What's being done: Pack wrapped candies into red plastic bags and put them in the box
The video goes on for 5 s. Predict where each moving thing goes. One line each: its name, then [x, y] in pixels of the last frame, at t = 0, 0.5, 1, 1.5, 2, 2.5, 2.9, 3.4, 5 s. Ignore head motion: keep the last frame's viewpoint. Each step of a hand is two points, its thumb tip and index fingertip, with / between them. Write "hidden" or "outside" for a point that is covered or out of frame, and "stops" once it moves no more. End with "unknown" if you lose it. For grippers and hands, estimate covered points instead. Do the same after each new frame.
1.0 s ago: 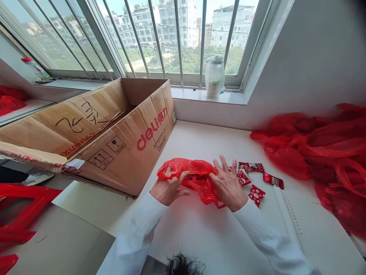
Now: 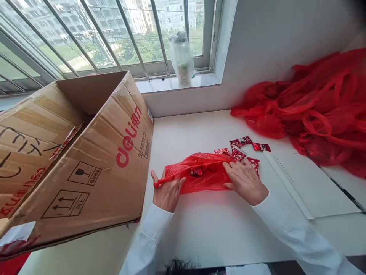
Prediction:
red plastic bag of candies: [197, 173] [202, 178] [195, 174] [196, 174] [197, 172] [197, 173] [195, 171] [197, 167] [193, 169]
left hand: [181, 180]/[183, 178] [186, 182]/[199, 178] [179, 190]/[184, 159] [198, 176]/[199, 168] [182, 166]/[185, 162] [179, 171]/[186, 167] [184, 170]/[187, 164] [186, 170]/[190, 166] [185, 168]/[193, 161]
right hand: [226, 180]/[227, 173] [234, 182]/[226, 172] [221, 173]/[220, 176] [218, 169]/[210, 170] [218, 176]/[213, 167] [211, 173]/[210, 168] [212, 172]/[209, 163] [215, 168]/[213, 163] [216, 164]/[212, 163]

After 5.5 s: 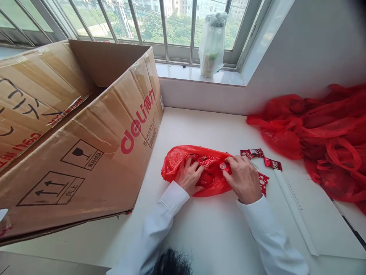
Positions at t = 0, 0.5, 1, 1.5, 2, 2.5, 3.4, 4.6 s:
red and gold candy packet: hidden hidden hidden [214, 165] [213, 161] [209, 167] [201, 177] [196, 177]
left hand: [200, 188]/[205, 169] [198, 183]/[207, 167] [206, 176]/[203, 175] [209, 177]/[217, 178] [189, 162]/[199, 158] [203, 184]/[211, 175] [197, 169]/[205, 159] [210, 181]/[221, 177]
right hand: [227, 167]/[226, 165] [213, 176]/[213, 175] [219, 179]/[216, 182] [226, 171]/[224, 161] [225, 167]/[221, 154] [223, 170]/[216, 163] [222, 165]/[221, 167] [245, 168]/[249, 168]

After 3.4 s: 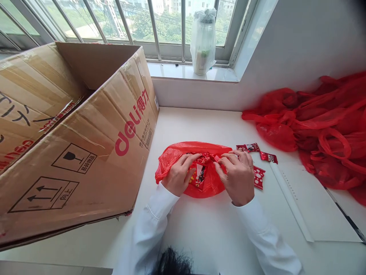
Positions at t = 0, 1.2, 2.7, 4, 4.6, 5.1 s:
red plastic bag of candies: [196, 170] [201, 170] [196, 164] [205, 164] [197, 173] [190, 182]
left hand: [194, 167]/[201, 157] [208, 178]/[218, 174] [201, 155]/[199, 148] [169, 168]/[172, 167] [165, 164]/[168, 153] [137, 185]/[160, 164]
right hand: [218, 162]/[217, 164] [239, 163]/[243, 163] [227, 175]/[219, 154] [244, 162]/[239, 144] [187, 167]/[180, 164] [215, 166]/[206, 163]

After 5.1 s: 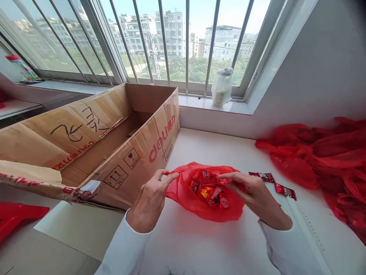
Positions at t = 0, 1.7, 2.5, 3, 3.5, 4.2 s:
red plastic bag of candies: [203, 192] [221, 177] [214, 182] [217, 184] [214, 191] [207, 196]
left hand: [161, 186]/[180, 173] [220, 163]/[216, 164] [220, 155]/[217, 178] [216, 183]/[221, 184] [206, 170]/[211, 176] [185, 210]/[186, 217]
right hand: [227, 182]/[219, 179] [250, 168]/[239, 157] [230, 158]/[227, 160] [231, 159]/[219, 159] [217, 166]/[211, 167] [227, 173]/[224, 176]

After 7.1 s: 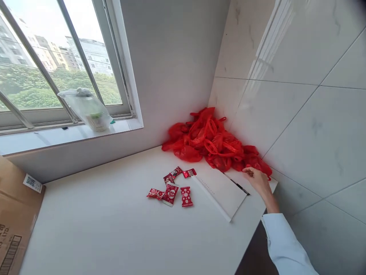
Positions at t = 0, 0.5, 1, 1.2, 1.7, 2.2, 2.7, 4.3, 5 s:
red plastic bag of candies: [257, 163] [228, 185] [174, 225] [115, 258] [118, 234] [101, 254] [98, 271] outside [94, 266]

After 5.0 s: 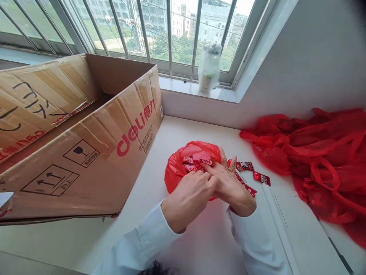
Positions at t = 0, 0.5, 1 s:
red plastic bag of candies: [192, 168] [197, 174] [200, 170]
left hand: [199, 188]/[203, 195] [176, 188]/[184, 174] unknown
right hand: [204, 181]/[203, 167] [221, 183]/[218, 167] [197, 173]/[194, 169]

